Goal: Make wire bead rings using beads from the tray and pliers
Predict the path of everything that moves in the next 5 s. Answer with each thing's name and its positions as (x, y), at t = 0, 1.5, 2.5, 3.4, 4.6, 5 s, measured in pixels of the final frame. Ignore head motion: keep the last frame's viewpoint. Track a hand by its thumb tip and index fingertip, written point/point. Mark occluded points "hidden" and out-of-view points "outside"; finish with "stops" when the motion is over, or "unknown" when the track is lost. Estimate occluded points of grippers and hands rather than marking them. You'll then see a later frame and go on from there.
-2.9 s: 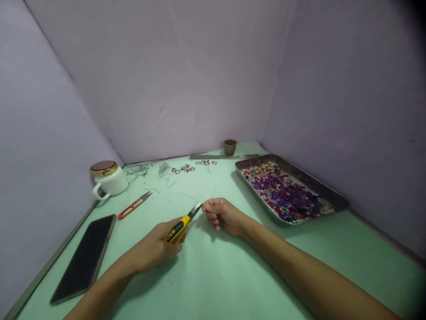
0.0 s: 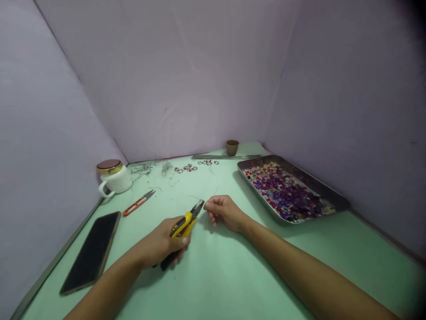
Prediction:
yellow and black pliers: (185, 227) (184, 219) (184, 229) (182, 218) (180, 220) (182, 228)
thin wire piece: (198, 200) (193, 193) (202, 211) (200, 201) (200, 202) (203, 206)
left hand: (192, 240)/(193, 237) (167, 240)/(183, 211) (185, 245)/(192, 236) (181, 233)/(189, 226) (180, 234)/(188, 224) (185, 244)/(194, 233)

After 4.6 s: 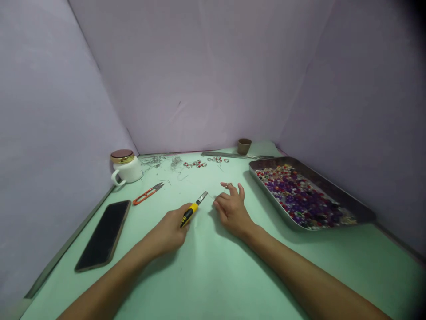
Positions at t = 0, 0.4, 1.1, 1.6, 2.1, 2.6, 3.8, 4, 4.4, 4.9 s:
yellow and black pliers: (190, 213) (194, 222) (192, 219) (184, 207) (185, 212) (180, 209) (166, 212) stops
thin wire piece: (210, 197) (214, 202) (213, 199) (214, 198) (195, 187) hidden (195, 191) stops
left hand: (188, 227)/(196, 218) (196, 238)/(204, 228) (194, 236)/(200, 230) (182, 217)/(188, 205) (186, 222)/(185, 207) (185, 216)/(178, 206) (200, 232)/(204, 221) (200, 229)/(204, 211) (201, 231)/(205, 220) (201, 234)/(204, 221)
right hand: (218, 203)/(216, 211) (219, 202)/(218, 209) (218, 203)/(217, 211) (217, 205)/(219, 215) (222, 194)/(224, 202) (212, 208)/(211, 197) (197, 267)/(192, 263) (196, 264)/(191, 261) (197, 266)/(193, 263) (197, 270)/(192, 264)

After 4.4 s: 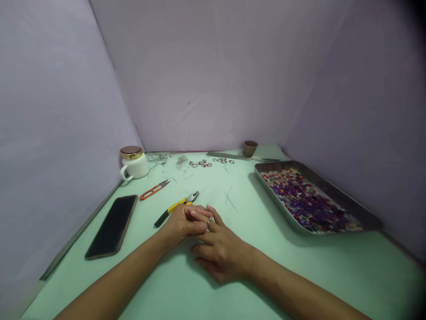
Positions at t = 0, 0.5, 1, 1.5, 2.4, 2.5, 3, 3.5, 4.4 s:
yellow and black pliers: (177, 206) (177, 206) (186, 204) (189, 204) (169, 197) (170, 197) (169, 196) (164, 186) (161, 186)
thin wire piece: (202, 190) (202, 190) (202, 190) (202, 190) (200, 188) (200, 188) (199, 187) (205, 209) (208, 210)
left hand: (208, 227)/(211, 217) (207, 230)/(209, 218) (188, 200)/(187, 194) (189, 211)/(188, 201) (171, 199)/(168, 199) (172, 198)/(168, 198) (172, 204)/(169, 200) (170, 192)/(166, 189) (207, 200)/(204, 206)
right hand: (202, 261)/(198, 258) (202, 265)/(197, 259) (211, 211)/(218, 191) (214, 208)/(223, 194) (214, 189)/(208, 189) (210, 188)/(206, 187) (209, 189)/(207, 191) (210, 214)/(213, 221) (209, 216)/(208, 219)

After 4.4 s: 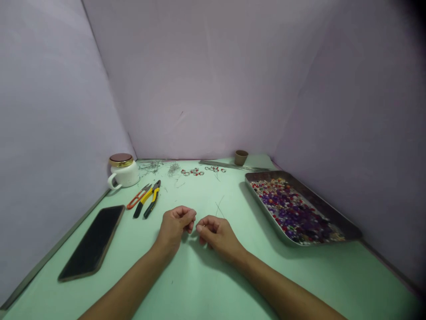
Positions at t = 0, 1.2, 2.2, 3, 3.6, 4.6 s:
yellow and black pliers: (150, 196) (150, 196) (150, 196) (150, 196) (152, 194) (186, 220)
thin wire piece: (196, 223) (244, 187) (216, 207) (195, 218) (203, 211) (210, 211)
left hand: (197, 211)/(194, 218) (190, 211)/(188, 218) (190, 213)/(189, 220) (196, 211)/(194, 218) (157, 203)/(147, 203) (176, 240)/(183, 213)
right hand: (198, 228)/(198, 232) (246, 189)/(245, 189) (222, 212)/(222, 216) (201, 228)/(202, 232) (212, 219)/(210, 223) (219, 217)/(213, 219)

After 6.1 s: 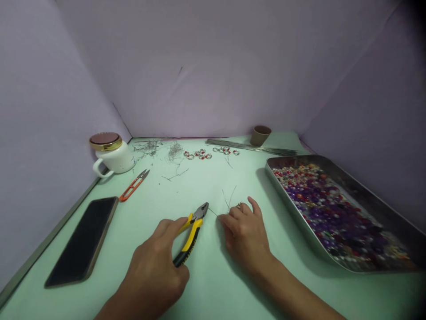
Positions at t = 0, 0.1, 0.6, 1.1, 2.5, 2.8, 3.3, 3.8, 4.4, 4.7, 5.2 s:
yellow and black pliers: (190, 230) (190, 230) (190, 226) (194, 231) (181, 219) (179, 218) (183, 223) (188, 231) (192, 233) (185, 221) (178, 235)
thin wire piece: (214, 212) (214, 212) (213, 213) (214, 216) (220, 208) (219, 206) (217, 215) (213, 215) (215, 215) (217, 214) (227, 210)
left hand: (173, 266)/(188, 221) (172, 265)/(188, 220) (175, 261)/(189, 217) (174, 264)/(191, 219) (164, 254)/(179, 209) (163, 252)/(178, 208) (164, 258)/(182, 212) (167, 268)/(191, 222) (170, 268)/(192, 223) (168, 255)/(182, 213) (174, 258)/(188, 242)
right hand: (232, 226)/(221, 226) (233, 226)/(222, 226) (233, 225)/(222, 227) (233, 225)/(221, 228) (231, 216)/(225, 216) (231, 217)/(224, 215) (230, 219)/(222, 220) (236, 231)/(221, 226) (234, 233)/(222, 226) (232, 225)/(221, 221) (232, 213)/(232, 212)

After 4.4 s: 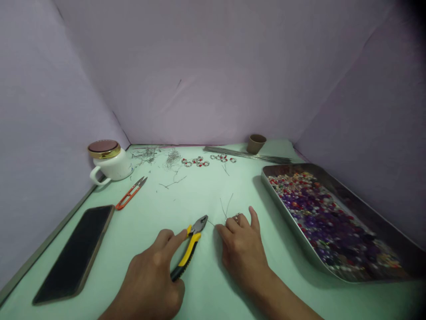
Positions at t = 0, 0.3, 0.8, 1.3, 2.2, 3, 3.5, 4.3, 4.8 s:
yellow and black pliers: (188, 243) (182, 231) (177, 243) (171, 236) (177, 233) (178, 234) (177, 234) (184, 234) (187, 236)
thin wire piece: (212, 224) (214, 223) (223, 220) (257, 190) (239, 203) hidden hidden (240, 207) (240, 207)
thin wire piece: (224, 210) (224, 210) (224, 210) (224, 210) (224, 210) (218, 210) (216, 207) (220, 223) (219, 225)
left hand: (166, 281)/(189, 232) (164, 266)/(180, 222) (170, 270)/(185, 252) (172, 263)/(180, 243) (177, 260)/(183, 226) (175, 264)/(186, 226) (175, 263)/(185, 226) (172, 270)/(182, 222) (173, 267)/(187, 222)
right hand: (231, 242)/(219, 235) (229, 235)/(218, 230) (229, 223)/(229, 221) (259, 193)/(258, 190) (243, 210)/(245, 209) (224, 202)/(222, 201) (230, 202)/(230, 201) (236, 232)/(230, 233) (235, 235)/(230, 235)

